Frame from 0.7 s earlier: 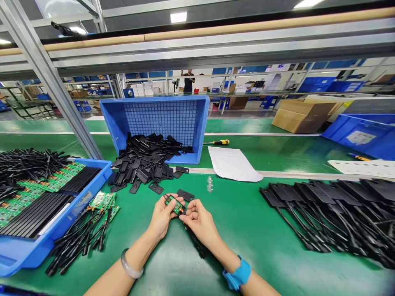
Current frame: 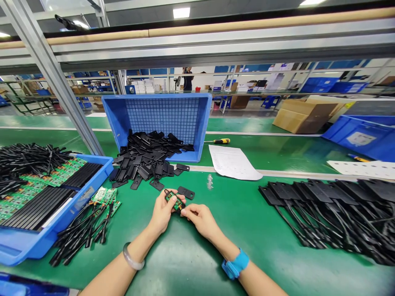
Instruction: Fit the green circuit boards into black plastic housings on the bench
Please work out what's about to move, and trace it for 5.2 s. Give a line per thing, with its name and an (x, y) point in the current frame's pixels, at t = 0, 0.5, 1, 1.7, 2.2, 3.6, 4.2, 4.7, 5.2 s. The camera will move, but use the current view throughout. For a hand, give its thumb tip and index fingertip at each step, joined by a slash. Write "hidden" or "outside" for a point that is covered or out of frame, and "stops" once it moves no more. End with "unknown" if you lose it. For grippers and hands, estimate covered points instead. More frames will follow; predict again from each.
black plastic housing cover: (186, 193) (186, 193) (186, 193) (186, 193) (186, 193) (184, 204) (185, 203) (186, 197) (231, 191)
left hand: (179, 195)/(176, 193) (178, 192)/(175, 191) (184, 209)/(186, 212) (184, 210)/(186, 214) (184, 202)/(180, 197) (194, 216)/(192, 204) (194, 214)/(192, 203) (194, 216)/(189, 192) (163, 204)/(164, 188)
right hand: (181, 210)/(182, 219) (184, 202)/(185, 205) (185, 203)/(181, 204) (185, 202)/(184, 208) (213, 183)/(211, 188) (187, 197)/(192, 195) (190, 193)/(190, 192) (183, 200)/(186, 186) (228, 195)/(225, 183)

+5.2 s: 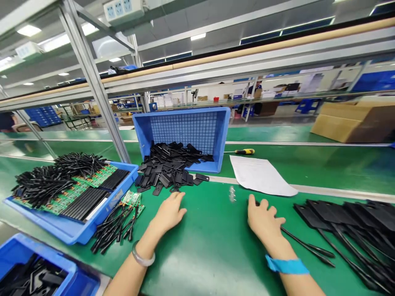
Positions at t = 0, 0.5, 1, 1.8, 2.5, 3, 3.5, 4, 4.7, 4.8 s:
black plastic housing cover: (257, 205) (264, 211) stops
green circuit board with black cables: hidden (138, 203) (200, 199) (200, 207) (198, 205) (196, 208) (193, 208) stops
left hand: (184, 211)/(185, 196) (138, 209)/(139, 202) (164, 182)/(171, 174) (198, 207)/(196, 198) (198, 208)/(198, 196) (200, 206)/(199, 201) (197, 203)/(194, 200) (194, 202)/(191, 201) (198, 204)/(195, 202) (200, 205)/(197, 204)
right hand: (254, 209)/(250, 196) (201, 221)/(196, 213) (204, 209)/(205, 207) (208, 209)/(208, 211) (207, 209)/(209, 214) (203, 214)/(205, 218) (200, 217)/(205, 224) (198, 214)/(198, 225) (198, 216)/(204, 228) (198, 216)/(205, 226)

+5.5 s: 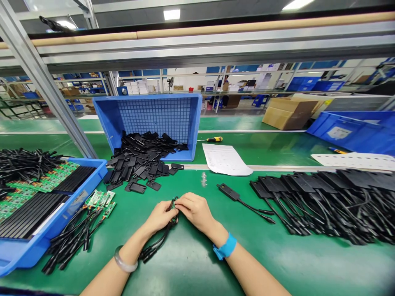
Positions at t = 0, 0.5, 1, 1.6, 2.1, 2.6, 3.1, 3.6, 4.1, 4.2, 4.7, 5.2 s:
green circuit board with black cables: (173, 206) (174, 208) (172, 205) (173, 206) (169, 199) (169, 197) (170, 196) (174, 199) hidden hidden hidden hidden
black plastic housing base: (172, 206) (172, 207) (170, 204) (172, 204) (168, 200) (169, 197) (170, 196) (173, 200) hidden hidden hidden hidden
black plastic housing cover: (177, 166) (177, 166) (177, 166) (177, 166) (177, 166) (177, 166) (177, 166) (181, 187) (179, 203) (179, 203) (178, 204) (209, 188)
left hand: (178, 211)/(178, 215) (177, 212)/(177, 216) (176, 210)/(178, 214) (177, 210)/(177, 214) (180, 205)/(177, 194) (179, 202)/(177, 194) (179, 206)/(176, 196) (183, 212)/(181, 200) (186, 221)/(186, 203) (187, 220)/(186, 204) (187, 213)/(187, 203) (184, 216)/(182, 191)
right hand: (176, 204)/(174, 205) (177, 203)/(176, 207) (175, 201)/(174, 203) (174, 201)/(175, 204) (206, 177)/(206, 181) (181, 168)/(178, 166) (179, 169)/(180, 164) (185, 183)/(184, 177) (183, 194)/(186, 194) (183, 194)/(186, 194) (181, 192)/(181, 201) (211, 194)/(211, 187)

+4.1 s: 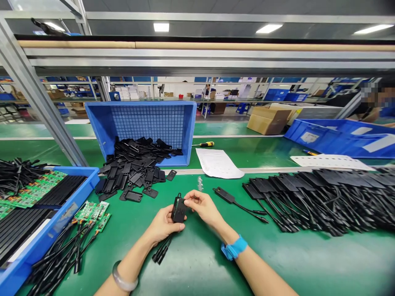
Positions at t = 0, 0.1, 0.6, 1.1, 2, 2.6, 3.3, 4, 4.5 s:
black plastic housing cover: (179, 210) (179, 210) (179, 211) (207, 193) (222, 196) stops
green circuit board with black cables: hidden hidden hidden hidden (84, 227) (168, 214) (172, 200) (168, 203) (169, 207)
black plastic housing base: (133, 197) (133, 197) (133, 197) (133, 197) (133, 197) (147, 200) (167, 204) (166, 201) (166, 206)
left hand: (188, 229)/(185, 210) (188, 228)/(185, 210) (188, 220)/(186, 210) (186, 224)/(180, 197) (81, 246)/(90, 232) (137, 209)/(144, 197) (170, 207)/(167, 195) (169, 202)/(168, 190) (169, 200)/(167, 196)
right hand: (183, 201)/(185, 200) (183, 201)/(185, 200) (181, 199)/(181, 208) (209, 199)/(208, 191) (186, 214)/(183, 215) (177, 217)/(168, 208) (192, 206)/(180, 204) (182, 212)/(177, 207) (177, 217)/(179, 217)

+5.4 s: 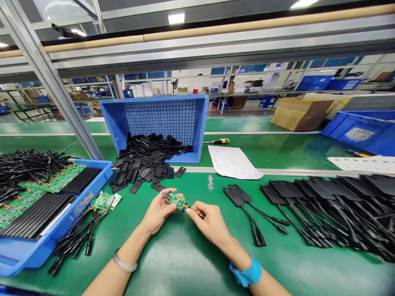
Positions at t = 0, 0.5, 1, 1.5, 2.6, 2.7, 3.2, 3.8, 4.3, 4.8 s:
green circuit board with black cables: (177, 201) (176, 203) (175, 205) (175, 205) (181, 210) (181, 210) (180, 211) (176, 207) (176, 203) (173, 202)
black plastic housing base: (175, 200) (175, 202) (174, 204) (174, 204) (179, 210) (179, 210) (178, 211) (176, 208) (176, 204) (173, 202)
black plastic housing cover: (180, 172) (180, 172) (180, 172) (180, 172) (180, 172) (180, 172) (180, 172) (180, 172) (180, 170) (188, 183)
left hand: (178, 205)/(176, 191) (179, 202)/(178, 194) (176, 199)/(173, 197) (176, 200)/(173, 198) (185, 213)/(185, 218) (185, 213)/(184, 218) (184, 214)/(185, 218) (184, 206)/(181, 208) (185, 207)/(181, 206) (184, 206)/(178, 198)
right hand: (187, 209)/(193, 219) (185, 210)/(191, 222) (181, 214)/(187, 223) (181, 212)/(186, 224) (185, 208)/(183, 210) (185, 208)/(183, 210) (185, 207)/(183, 210) (207, 187)/(204, 190) (180, 173)/(184, 169) (190, 190)/(187, 178)

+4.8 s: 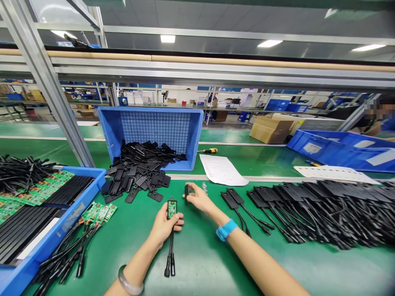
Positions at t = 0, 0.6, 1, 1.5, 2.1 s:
black plastic housing cover: (187, 191) (186, 214) (186, 214) (187, 213) (225, 196)
left hand: (184, 213)/(177, 206) (193, 234)/(187, 212) (194, 227)/(189, 214) (194, 224)/(187, 208) (190, 225)/(184, 202)
right hand: (187, 197)/(184, 185) (187, 208)/(187, 206) (188, 207)/(188, 204) (185, 205)/(182, 207) (226, 199)/(221, 197)

